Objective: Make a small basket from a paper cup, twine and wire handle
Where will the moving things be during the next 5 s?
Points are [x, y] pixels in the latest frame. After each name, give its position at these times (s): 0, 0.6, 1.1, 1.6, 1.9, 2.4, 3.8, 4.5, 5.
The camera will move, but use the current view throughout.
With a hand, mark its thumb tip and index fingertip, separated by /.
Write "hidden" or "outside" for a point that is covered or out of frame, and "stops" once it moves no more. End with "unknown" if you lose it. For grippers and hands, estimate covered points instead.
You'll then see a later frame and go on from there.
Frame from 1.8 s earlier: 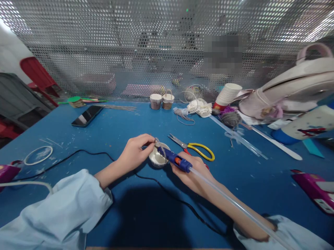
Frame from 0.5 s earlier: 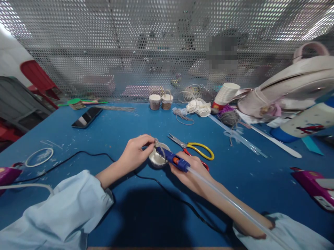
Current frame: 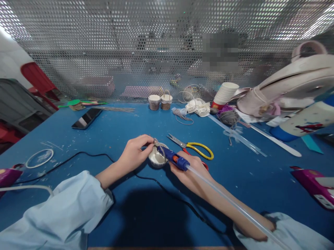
paper cup basket with wire handle: [158, 157] [158, 157] [158, 156] [159, 156] [159, 156] [159, 154] [156, 158] [149, 148] [158, 151]
blue hot glue gun: [175, 159] [178, 159] [189, 151] [195, 145] [195, 145] [202, 139] [204, 135] stops
left hand: [153, 144]/[156, 146] [153, 144]/[156, 146] [152, 144]/[155, 146] [152, 145]/[156, 145] [150, 145]/[156, 141] [158, 168]/[160, 145] [166, 170]/[155, 149] [157, 155]/[144, 139] [165, 163]/[155, 143]
right hand: [172, 162]/[175, 166] [173, 161]/[178, 167] [177, 156]/[182, 166] [182, 146]/[182, 157] [183, 146]/[182, 157] [188, 140]/[186, 150] [198, 138]/[205, 141] [218, 147]/[224, 153] [176, 162]/[174, 147]

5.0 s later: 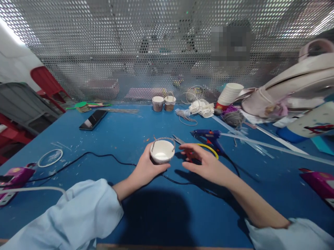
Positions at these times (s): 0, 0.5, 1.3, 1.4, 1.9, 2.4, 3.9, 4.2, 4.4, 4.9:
left hand: [169, 164]/[160, 144] [168, 165]/[164, 148] [161, 148]/[161, 144] [162, 147]/[161, 144] [158, 146]/[160, 145] [158, 146]/[159, 146] [158, 148]/[159, 145] [157, 147]/[158, 147] [156, 147]/[158, 147] [152, 142]/[154, 143]
right hand: [181, 163]/[179, 148] [168, 164]/[168, 146] [165, 165]/[168, 142] [165, 165]/[169, 142] [165, 165]/[168, 144] [164, 165]/[168, 145] [164, 167]/[167, 147] [164, 167]/[166, 146] [166, 167]/[169, 144] [217, 152]/[229, 162]

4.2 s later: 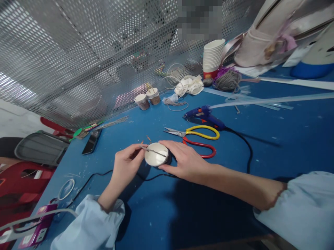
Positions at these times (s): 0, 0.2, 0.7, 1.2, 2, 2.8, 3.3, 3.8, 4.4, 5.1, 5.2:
blue hot glue gun: [202, 115] [202, 115] [202, 115] [201, 114] [179, 144] [165, 142] [168, 135] [161, 138] [164, 145] stops
right hand: [160, 167]/[156, 144] [161, 166]/[156, 142] [214, 130]/[234, 135] [199, 118]/[201, 117] [177, 152]/[177, 152] [170, 147]/[171, 147] [172, 142]/[176, 146] [168, 144]/[175, 147] [169, 149]/[170, 150] stops

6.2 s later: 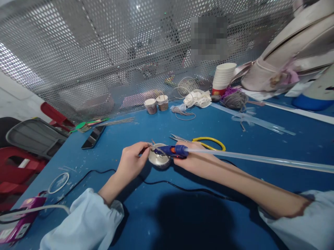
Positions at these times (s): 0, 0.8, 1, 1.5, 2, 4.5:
right hand: [174, 156]/[177, 157] [174, 156]/[177, 157] [174, 157]/[175, 158] [173, 156]/[174, 158] [175, 157]/[175, 157] [173, 156]/[169, 157]

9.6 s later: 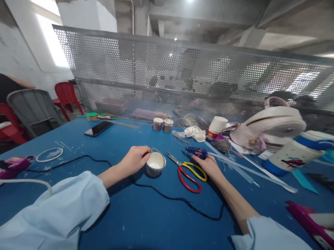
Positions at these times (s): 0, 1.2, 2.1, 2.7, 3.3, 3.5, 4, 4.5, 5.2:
blue hot glue gun: [197, 153] [191, 158] [199, 175] [195, 178] stops
scissors with red and yellow handles: [185, 170] [178, 160] [187, 160] [187, 160] [187, 160] [187, 160] [187, 160] [187, 160] [192, 160]
right hand: [193, 155]/[192, 157] [183, 160]/[180, 163] [194, 179]/[191, 180] [198, 163]/[194, 161] [174, 160]/[172, 162] [173, 159]/[173, 161] [177, 158]/[174, 159] [177, 153]/[178, 154] [197, 166]/[191, 160]

